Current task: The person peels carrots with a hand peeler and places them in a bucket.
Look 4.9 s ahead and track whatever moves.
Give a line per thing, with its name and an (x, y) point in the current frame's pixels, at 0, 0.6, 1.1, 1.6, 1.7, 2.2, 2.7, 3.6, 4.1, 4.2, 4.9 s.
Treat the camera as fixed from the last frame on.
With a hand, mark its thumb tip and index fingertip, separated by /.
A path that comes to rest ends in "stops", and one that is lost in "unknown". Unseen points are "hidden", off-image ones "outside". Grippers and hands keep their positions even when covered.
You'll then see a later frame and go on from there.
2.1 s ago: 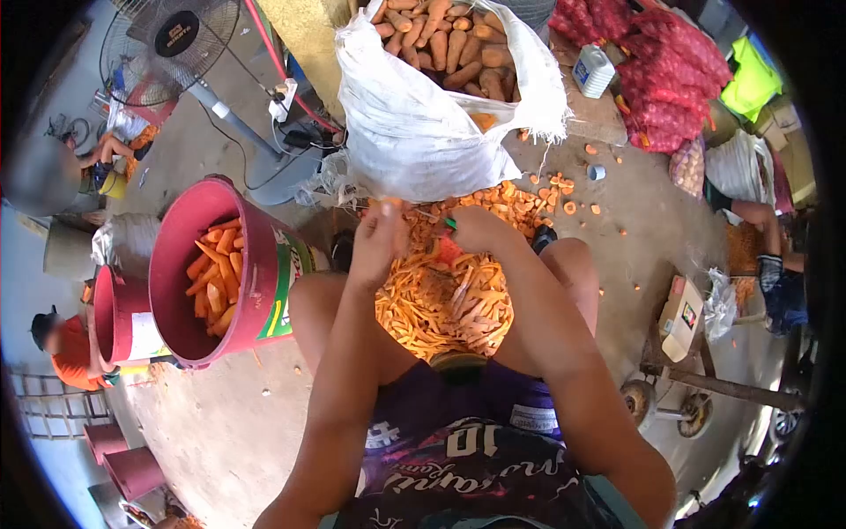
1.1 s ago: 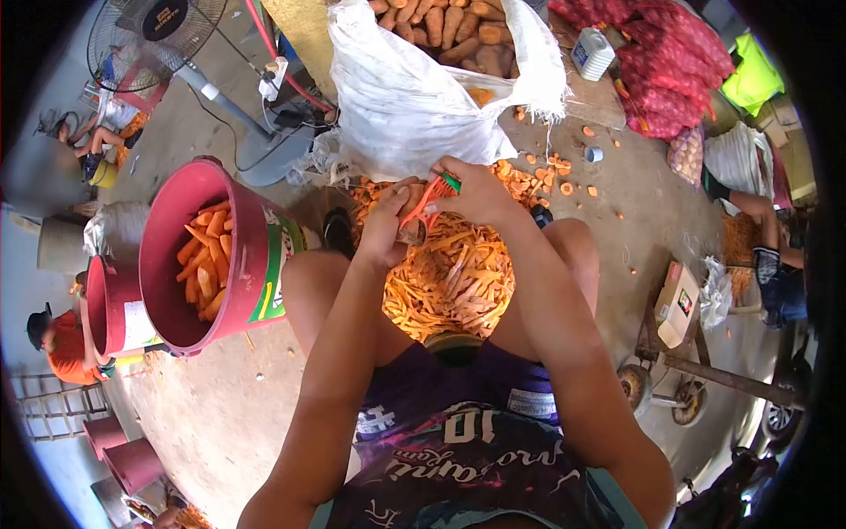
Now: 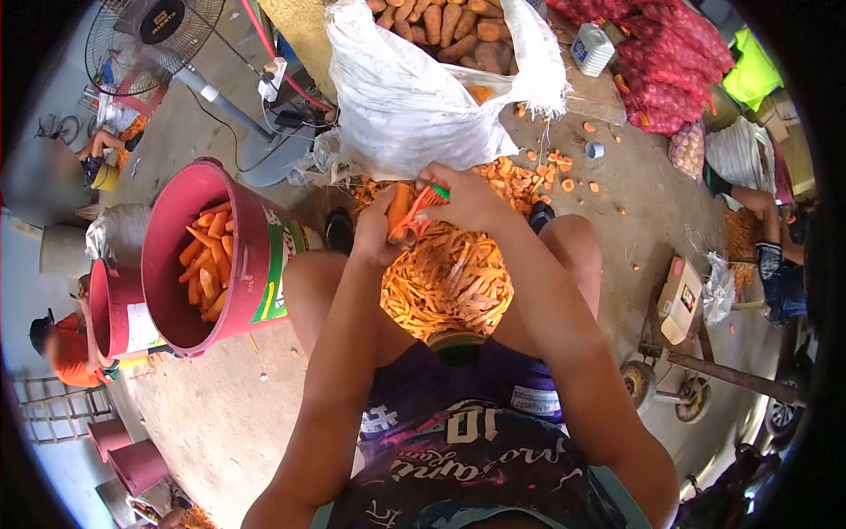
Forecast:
orange hand peeler: (415, 213) (414, 211) (432, 183) (438, 178) (439, 175) (434, 181) (417, 209) (447, 168) (419, 209) (421, 207) (445, 170)
green-handled knife: (438, 190) (439, 186) (459, 166) (465, 159) (469, 159) (461, 164) (439, 183) (473, 154) (439, 185) (445, 181) (468, 157)
short carrot: (399, 212) (397, 212) (398, 217) (404, 224) (404, 224) (403, 225) (401, 216) (402, 229) (400, 219) (403, 220) (402, 233)
left hand: (388, 188)/(404, 185) (386, 191)/(402, 188) (392, 195)/(409, 192) (402, 193)/(423, 191) (398, 195)/(418, 195) (401, 194)/(421, 192) (392, 191)/(417, 192) (397, 189)/(419, 198) (390, 187)/(416, 184) (394, 187)/(419, 185) (398, 195)/(420, 197)
right hand: (423, 209)/(427, 171) (423, 209)/(428, 173) (436, 190)/(444, 160) (441, 181)/(453, 154) (443, 177)/(457, 154) (439, 185)/(449, 154) (424, 214)/(425, 176) (446, 175)/(461, 151) (427, 214)/(428, 180) (430, 208)/(432, 175) (447, 179)/(456, 150)

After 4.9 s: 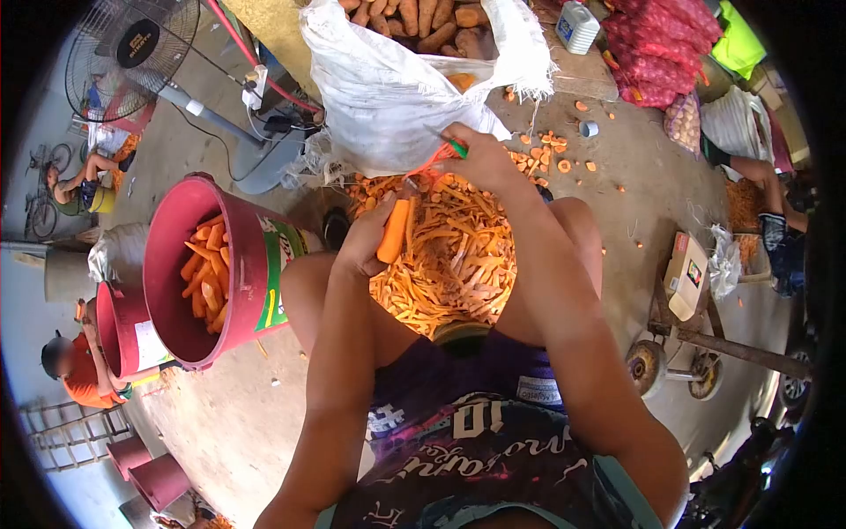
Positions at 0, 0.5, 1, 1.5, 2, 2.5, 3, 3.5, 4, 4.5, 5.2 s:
orange hand peeler: (432, 163) (442, 175) (450, 185) (474, 197) (474, 174) (478, 197) (462, 180) (473, 180) (436, 180) (425, 200) (434, 190)
green-handled knife: (455, 147) (395, 205) (441, 155) (456, 183) (457, 159) (460, 176) (440, 162) (455, 160) (442, 153) (427, 184) (456, 165)
short carrot: (394, 230) (373, 196) (352, 210) hidden hidden hidden hidden hidden hidden hidden hidden
long thick carrot: hidden hidden hidden hidden hidden hidden hidden (419, 8) (371, 184) (406, 181) (402, 210)
left hand: (387, 192)/(409, 193) (358, 181)/(368, 175) (342, 188)/(356, 187) (400, 46)/(412, 43) (486, 51)/(490, 40) (418, 63)/(423, 54) (502, 56)/(502, 34) (421, 1)/(407, 6) (344, 158)/(365, 151) (414, 190)/(406, 186) (387, 184)/(404, 183)
right hand: (434, 172)/(441, 141) (410, 208)/(404, 187) (461, 166)/(458, 160) (492, 191)/(478, 187) (481, 169)/(477, 165) (487, 181)/(476, 175) (466, 166)/(463, 165) (482, 164)/(468, 160) (452, 167)/(443, 156) (432, 187)/(429, 174) (439, 199)/(442, 160)

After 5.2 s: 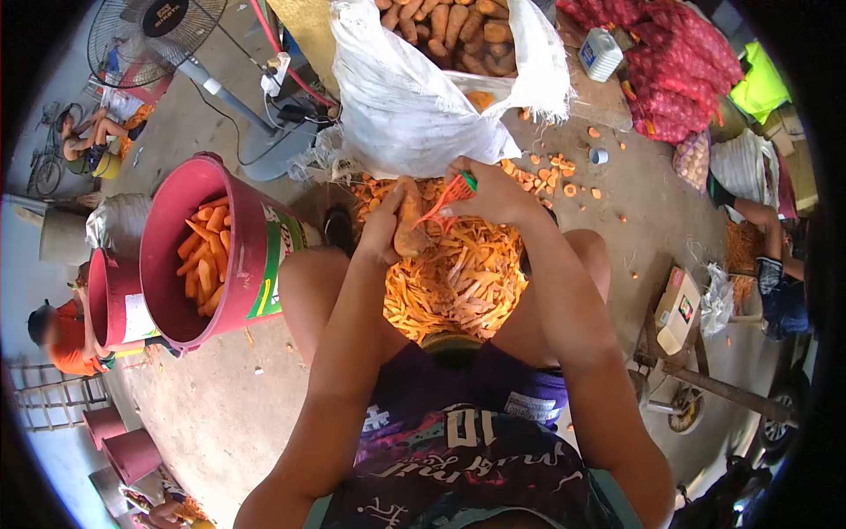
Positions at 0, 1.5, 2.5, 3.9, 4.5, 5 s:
orange hand peeler: (443, 202) (469, 157) (421, 215) (447, 170) (430, 203) (455, 163)
green-handled knife: (468, 180) (495, 148) (442, 191) (475, 158) (455, 183) (480, 152)
long thick carrot: (408, 217) (414, 243) (400, 219) (401, 226) (396, 216) (410, 230)
left hand: (397, 189)/(413, 191) (409, 199)/(431, 203) (389, 187)/(414, 187) (396, 198)/(420, 198) (378, 193)/(401, 195) (404, 199)/(424, 207)
right hand: (447, 211)/(454, 173) (463, 172)/(478, 149) (427, 219)/(425, 187) (449, 178)/(458, 152) (433, 208)/(436, 178) (456, 173)/(466, 147)

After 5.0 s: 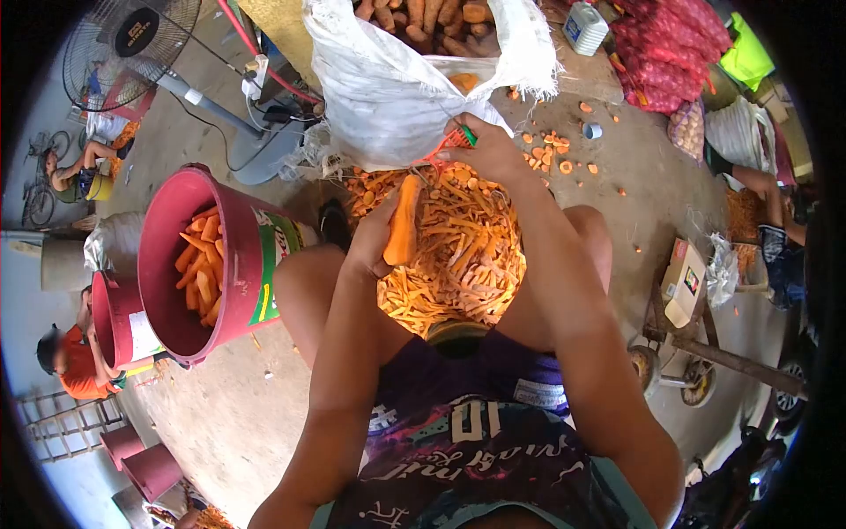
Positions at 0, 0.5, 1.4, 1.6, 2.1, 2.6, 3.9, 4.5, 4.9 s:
orange hand peeler: (443, 148) (423, 187) (446, 144) (415, 207) (429, 168) (450, 141) (439, 162) (418, 212) (455, 205)
green-handled knife: (468, 135) (442, 165) (473, 134) (434, 183) (460, 149) (478, 127) (462, 145) (420, 188) (449, 175)
long thick carrot: (403, 221) (400, 212) (395, 214) (396, 211) (388, 212) (407, 230) (400, 224) (398, 199) (413, 220)
left hand: (393, 191)/(415, 196) (386, 185)/(409, 187) (377, 191)/(401, 194) (382, 184)/(406, 187) (368, 188)/(391, 192) (394, 196)/(417, 209) (378, 191)/(401, 199) (391, 191)/(403, 189) (417, 224)/(409, 208)
right hand: (445, 158)/(454, 131) (424, 198)/(421, 160) (446, 156)/(461, 129) (420, 218)/(416, 183) (433, 173)/(441, 145) (453, 145)/(467, 117) (446, 167)/(454, 137) (428, 197)/(421, 182) (456, 188)/(449, 176)

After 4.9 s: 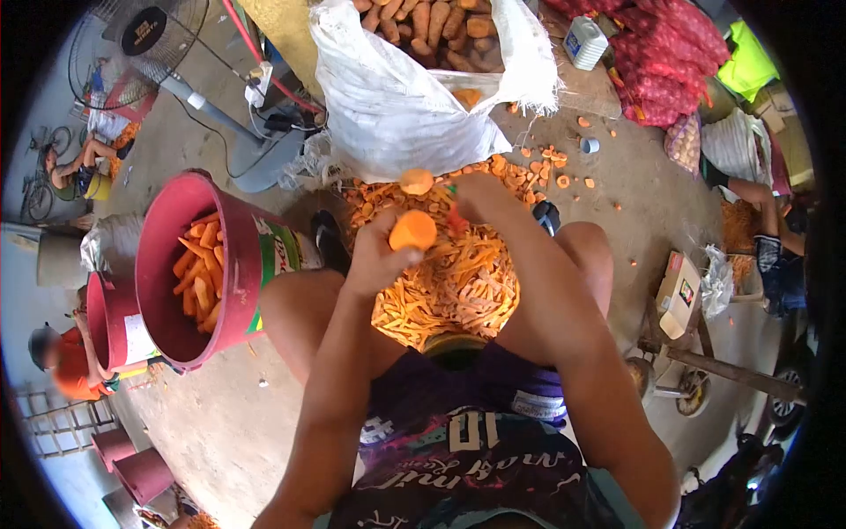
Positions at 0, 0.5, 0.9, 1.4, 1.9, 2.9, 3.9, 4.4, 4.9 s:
orange hand peeler: (456, 220) (484, 208) (471, 192) (481, 180) (431, 201) hidden (417, 214) (445, 169) (445, 175)
green-handled knife: (451, 190) (473, 184) (455, 174) (471, 158) (441, 182) (425, 208) (445, 183) (475, 153) (469, 160)
long thick carrot: (412, 233) (180, 264) (195, 228) stops
stubby carrot: hidden (467, 55) (434, 34) (389, 9) (365, 177) (404, 222) (390, 218) (398, 232) (402, 236)
left hand: (420, 239)/(412, 222) (180, 244)/(201, 192) (445, 38)/(431, 25) (367, 5)/(367, 5) (344, 162)/(373, 150) (387, 211)/(406, 199) (379, 196)/(393, 182) (387, 208)/(407, 200) (393, 207)/(412, 202)
right hand: (457, 203)/(451, 191) (494, 194)/(483, 187) (484, 179)/(472, 173) (492, 165)/(480, 160) (447, 187)/(440, 177) (434, 207)/(438, 193) (425, 214)/(430, 181) (445, 181)/(459, 151) (445, 187)/(458, 155)

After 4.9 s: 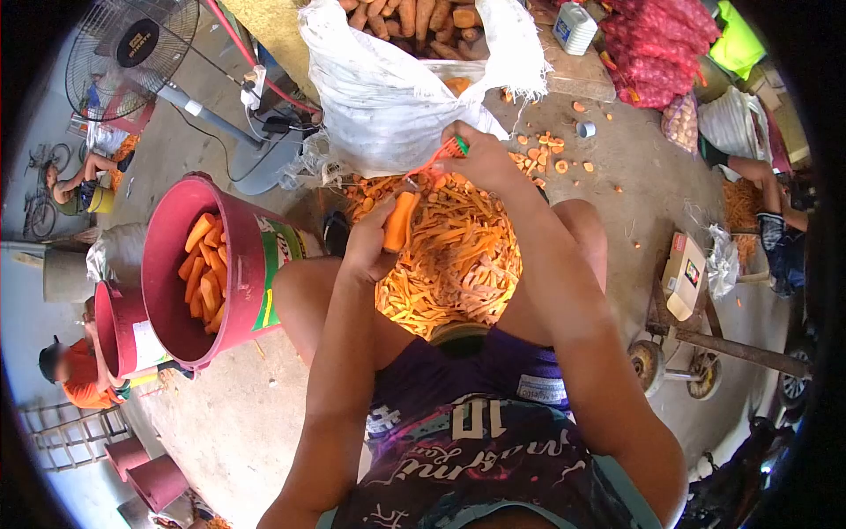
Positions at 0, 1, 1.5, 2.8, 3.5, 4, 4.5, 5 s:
orange hand peeler: (438, 160) (437, 156) (424, 174) (413, 195) (422, 184) (403, 212) (401, 221) (418, 189)
green-handled knife: (460, 144) (461, 141) (450, 152) (431, 175) (446, 161) (420, 184) (413, 192) (441, 170)
right hand: (438, 171)/(449, 140) (435, 166)/(446, 140) (428, 179)/(431, 154) (416, 207)/(413, 179) (424, 188)/(428, 157) (411, 218)/(410, 180) (408, 224)/(407, 189) (425, 186)/(433, 160)

